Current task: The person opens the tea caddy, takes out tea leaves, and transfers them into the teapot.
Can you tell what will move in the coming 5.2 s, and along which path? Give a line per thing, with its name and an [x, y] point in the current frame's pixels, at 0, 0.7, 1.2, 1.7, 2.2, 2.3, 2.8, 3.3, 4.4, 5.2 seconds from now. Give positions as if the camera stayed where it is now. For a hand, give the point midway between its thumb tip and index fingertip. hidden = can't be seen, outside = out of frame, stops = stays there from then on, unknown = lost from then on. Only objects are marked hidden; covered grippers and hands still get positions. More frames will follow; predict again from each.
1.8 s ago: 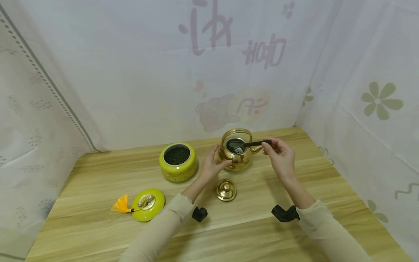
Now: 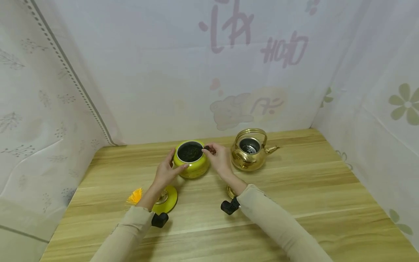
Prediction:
dark wooden tea scoop: [205, 148] [202, 152] [202, 152] [203, 152] [204, 152] [204, 152] [204, 152] [206, 148] [229, 142] [269, 144]
right hand: [197, 149] [195, 154] [195, 154] [196, 153] [199, 153] [201, 153] [206, 151] [210, 149] [240, 142] [278, 146]

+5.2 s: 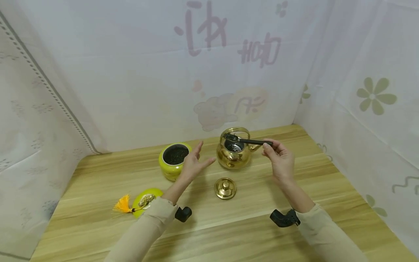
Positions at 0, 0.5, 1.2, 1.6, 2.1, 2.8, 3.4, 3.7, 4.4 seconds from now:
dark wooden tea scoop: [250, 141] [257, 142] [257, 142] [257, 142] [254, 141] [250, 140] [253, 141] [258, 143] [288, 147]
left hand: [203, 150] [213, 150] [219, 147] stops
right hand: [259, 142] [266, 143] [266, 143] [265, 142] [261, 140] [254, 136] [258, 139] [268, 141] [297, 147]

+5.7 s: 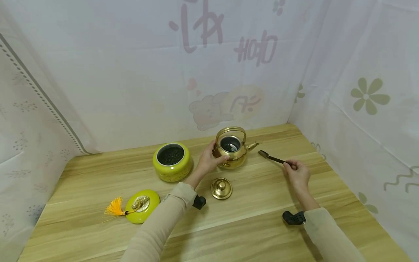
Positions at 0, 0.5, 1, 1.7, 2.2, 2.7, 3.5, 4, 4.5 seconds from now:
gold teapot lid: [221, 188] [221, 188] [221, 188] [221, 188] [221, 188] [221, 188] [221, 188] [222, 188] [236, 181]
right hand: [281, 163] [276, 174] [275, 176] [274, 176] [272, 167] [239, 175] [216, 186] [217, 187] [232, 179]

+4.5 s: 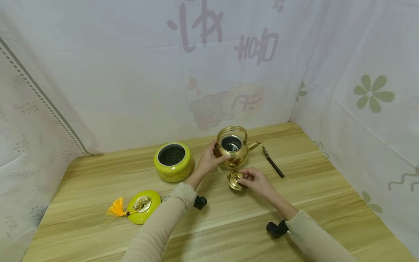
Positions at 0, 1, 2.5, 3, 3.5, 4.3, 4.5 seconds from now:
gold teapot lid: [238, 180] [233, 145] stops
right hand: [234, 179] [230, 142] [226, 139] [227, 140] [227, 140] [233, 145] [232, 146]

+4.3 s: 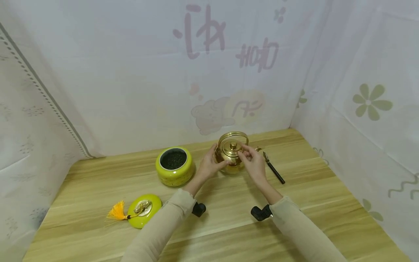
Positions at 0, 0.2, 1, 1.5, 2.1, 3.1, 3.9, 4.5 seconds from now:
yellow tea caddy lid with tassel: [145, 211] [145, 211] [145, 211] [145, 211] [145, 211] [145, 211] [145, 208] [152, 172]
left hand: [217, 152] [216, 154] [183, 184] [142, 197] [138, 204] [140, 209] [140, 205] [146, 168]
right hand: [234, 150] [233, 151] [213, 157] [200, 159] [186, 161] [180, 160] unknown

